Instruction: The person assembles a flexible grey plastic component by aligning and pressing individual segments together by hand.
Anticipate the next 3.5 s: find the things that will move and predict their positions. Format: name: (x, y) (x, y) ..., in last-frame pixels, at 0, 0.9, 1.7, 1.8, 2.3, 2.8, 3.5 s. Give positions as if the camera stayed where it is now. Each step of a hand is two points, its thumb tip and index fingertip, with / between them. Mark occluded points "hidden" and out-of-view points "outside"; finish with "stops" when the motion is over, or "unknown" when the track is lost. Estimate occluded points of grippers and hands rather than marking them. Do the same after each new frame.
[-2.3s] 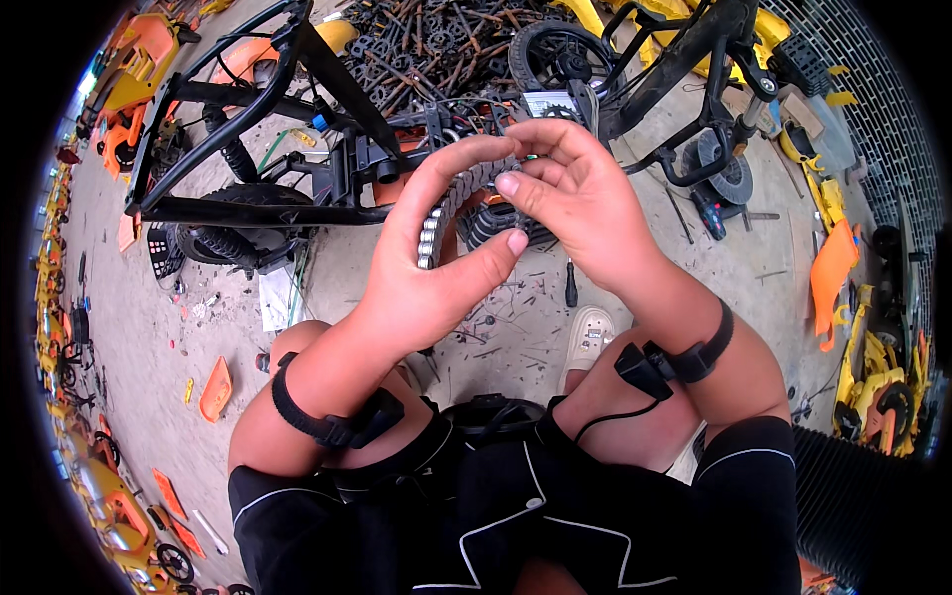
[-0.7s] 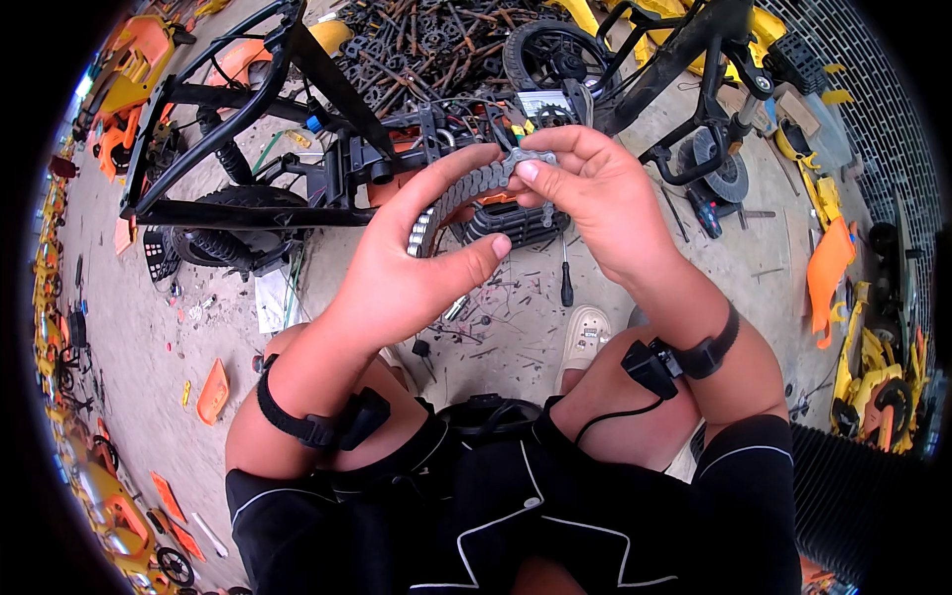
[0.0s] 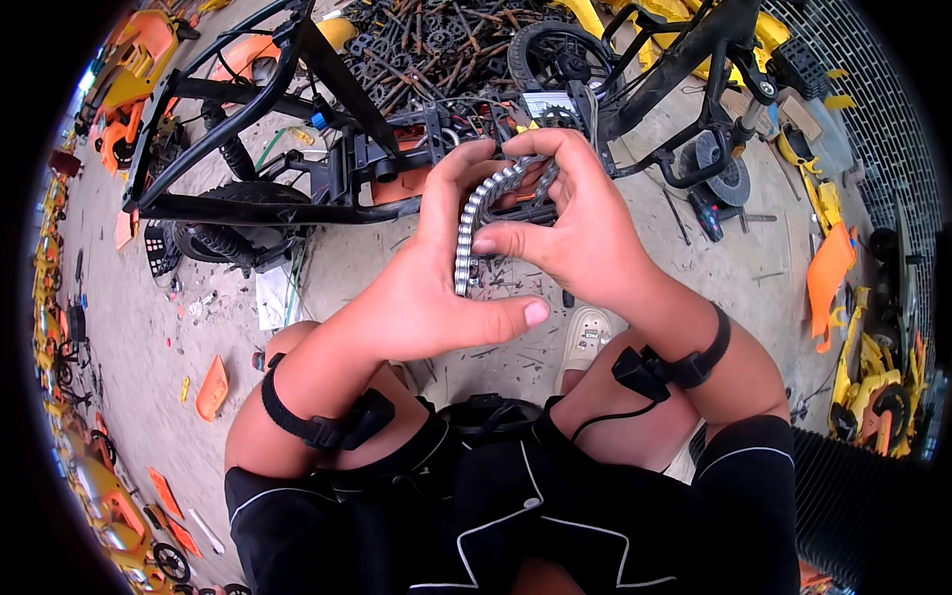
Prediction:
grey metal roller chain: (479, 201) (472, 205) (452, 209) (441, 207) (428, 209) (422, 232) (414, 222)
left hand: (540, 314)/(479, 145) (542, 327)/(480, 118) (489, 298)/(478, 131) (479, 295)/(465, 123) (448, 275)/(456, 132) (458, 284)/(469, 163) (422, 266)/(443, 142)
right hand: (484, 241)/(507, 150) (483, 239)/(514, 134) (507, 209)/(517, 156) (520, 204)/(521, 160) (534, 185)/(524, 154) (521, 214)/(516, 184) (504, 215)/(496, 176)

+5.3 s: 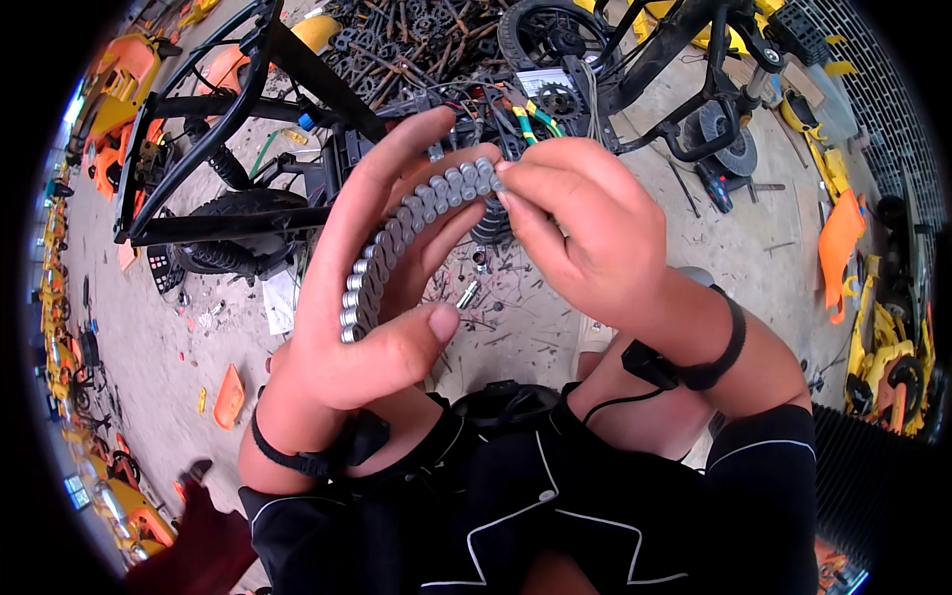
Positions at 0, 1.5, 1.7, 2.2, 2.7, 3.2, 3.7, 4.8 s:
grey metal roller chain: (399, 231) (424, 247) (405, 243) (400, 234) (404, 258) (413, 233) (412, 239) (425, 242)
left hand: (473, 321)/(428, 118) (502, 364)/(466, 146) (487, 344)/(428, 126) (479, 352)/(418, 123) (460, 389)/(448, 165) (466, 338)/(435, 134) (464, 361)/(444, 149) (485, 376)/(458, 146)
right hand: (505, 199)/(502, 169) (529, 204)/(528, 172) (518, 190)/(527, 154) (531, 204)/(510, 170) (547, 221)/(535, 195) (533, 203)/(535, 171) (545, 205)/(540, 172) (535, 217)/(506, 180)

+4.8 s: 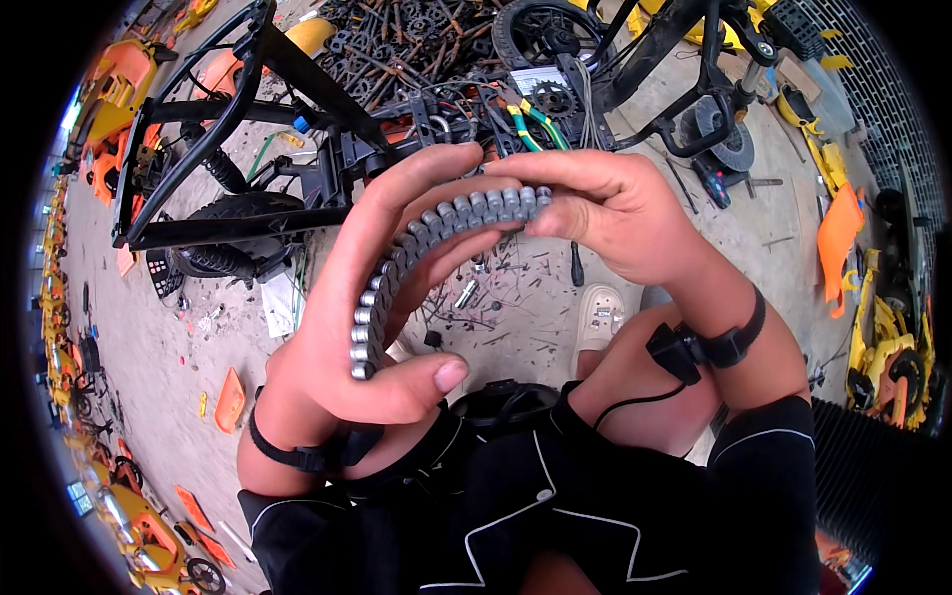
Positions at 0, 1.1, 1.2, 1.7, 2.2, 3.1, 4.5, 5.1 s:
grey metal roller chain: (416, 241) (432, 245) (433, 247) (462, 248) (461, 262) (470, 260) (461, 247) (474, 237)
left hand: (475, 373)/(448, 144) (461, 341)/(464, 143) (460, 345)/(471, 148) (460, 345)/(506, 173) (477, 361)/(490, 174) (489, 343)/(492, 194) (483, 316)/(475, 206) (490, 311)/(485, 193)
right hand: (526, 214)/(497, 177) (500, 231)/(534, 231) (495, 233)/(519, 233) (485, 258)/(469, 208) (484, 278)/(474, 170) (490, 274)/(505, 245) (474, 261)/(488, 231) (487, 245)/(500, 217)

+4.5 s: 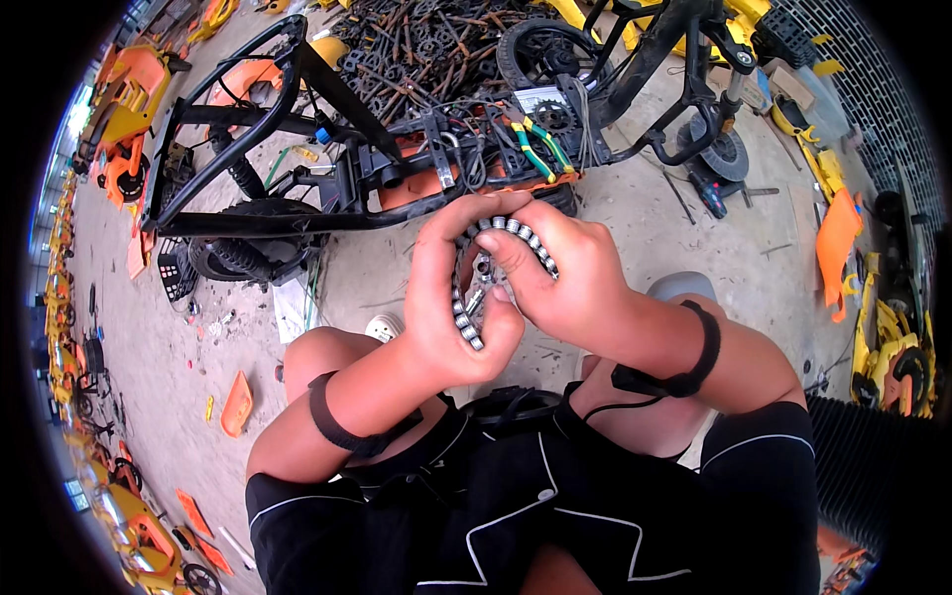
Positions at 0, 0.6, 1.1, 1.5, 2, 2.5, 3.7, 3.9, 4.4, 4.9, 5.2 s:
grey metal roller chain: (473, 232) (484, 224) (518, 231) (541, 236) (504, 240) (503, 226) (443, 176) (445, 177) (432, 184) (425, 229) (456, 245)
left hand: (491, 292)/(485, 194) (497, 287)/(494, 183) (520, 315)/(543, 176) (539, 332)/(581, 199) (517, 323)/(551, 205) (511, 309)/(534, 159) (485, 251)/(459, 128) (495, 250)/(460, 125) (495, 249)/(458, 119) (462, 192)/(469, 178) (487, 206)/(489, 176)
right hand: (484, 245)/(496, 222) (495, 231)/(506, 210) (530, 243)/(552, 233) (559, 249)/(586, 228) (525, 241)/(542, 152) (658, 102)/(517, 83) (488, 183)/(497, 112) (472, 229)/(503, 114) (471, 242)/(480, 139) (465, 249)/(458, 199) (460, 264)/(466, 183)

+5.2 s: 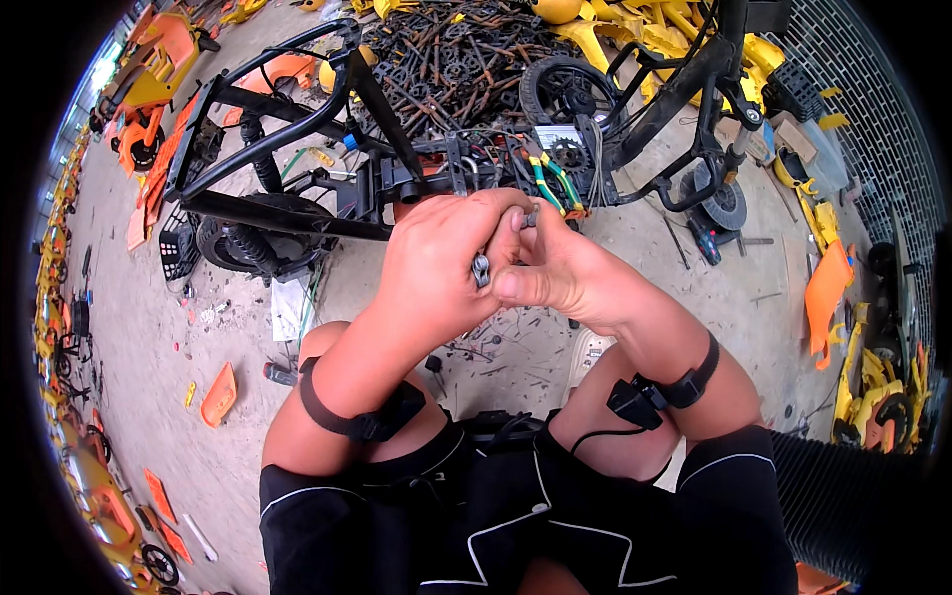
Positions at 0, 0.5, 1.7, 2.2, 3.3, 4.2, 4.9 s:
grey metal roller chain: (483, 263) (525, 213) (485, 235) (494, 199) (489, 209) (461, 292) (477, 270)
left hand: (516, 232)/(523, 206) (511, 212)/(517, 205) (493, 209)/(504, 194) (467, 219)/(478, 207) (477, 268)/(488, 217) (487, 228)/(503, 203) (489, 216)/(509, 181)
right hand: (494, 279)/(493, 208) (479, 281)/(513, 192) (516, 212)/(493, 191) (552, 190)/(522, 161) (531, 192)/(497, 185) (505, 207)/(491, 186) (524, 186)/(489, 191)

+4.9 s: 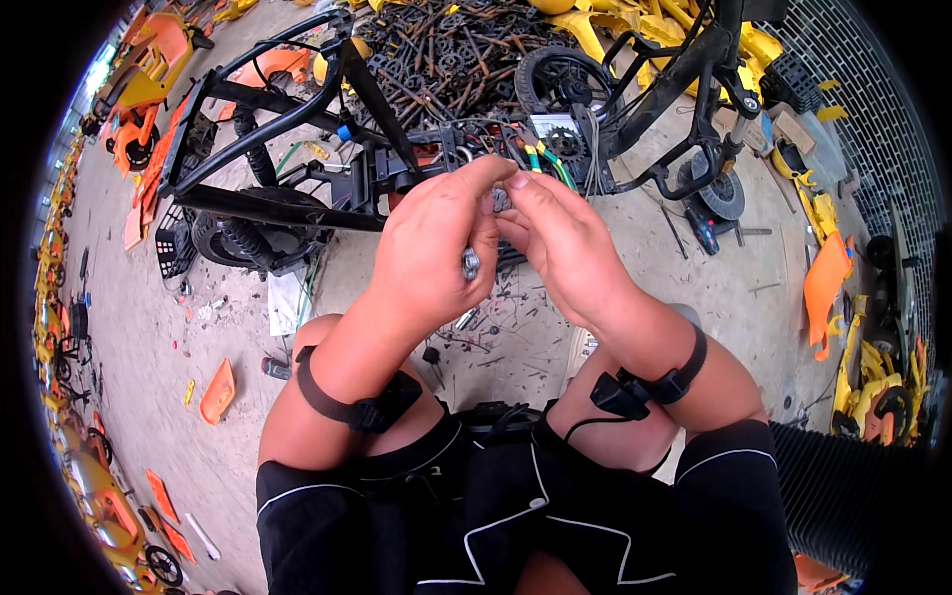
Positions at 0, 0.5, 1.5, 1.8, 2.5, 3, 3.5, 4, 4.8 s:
grey metal roller chain: (473, 256) (489, 248) (488, 208) (498, 198) (484, 227) (481, 211) (494, 227) (487, 204) (506, 170)
left hand: (485, 202)/(504, 165) (519, 231)/(504, 162) (523, 285)/(488, 130) (541, 275)/(483, 120) (537, 323)/(509, 149) (547, 288)/(506, 140) (545, 305)/(512, 152) (471, 204)/(473, 122) (498, 194)/(493, 156)
right hand: (520, 170)/(484, 177) (477, 294)/(501, 172) (510, 266)/(525, 133) (548, 283)/(550, 109) (534, 364)/(554, 108) (542, 322)/(539, 122) (534, 347)/(538, 122) (511, 279)/(521, 129) (527, 157)/(505, 162)

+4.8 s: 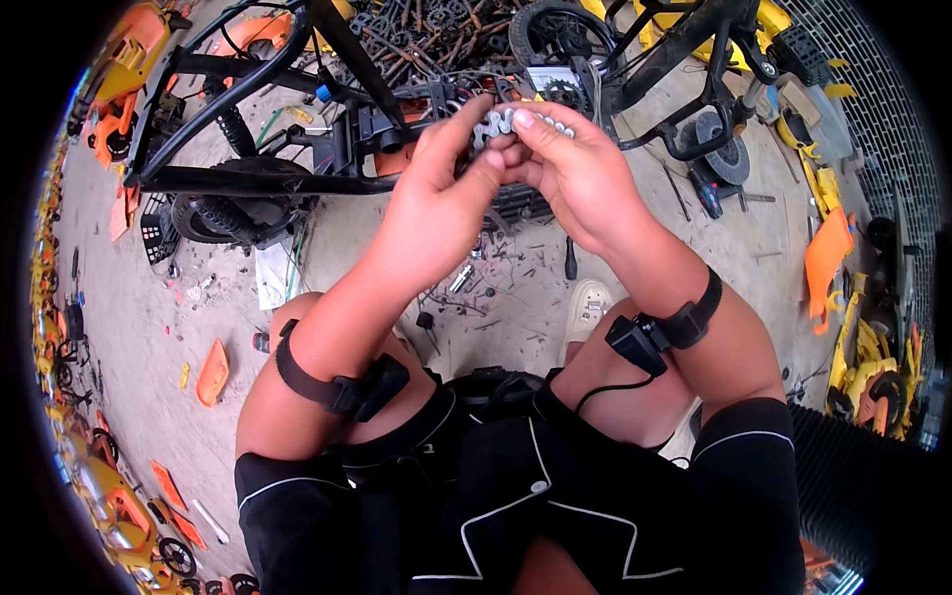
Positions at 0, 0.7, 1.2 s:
grey metal roller chain: (503, 122) (518, 146) (524, 157)
left hand: (493, 150)/(487, 108) (491, 170)/(480, 125) (491, 190)/(472, 91)
right hand: (527, 108)/(501, 113) (520, 148)/(505, 145) (510, 178)/(502, 162)

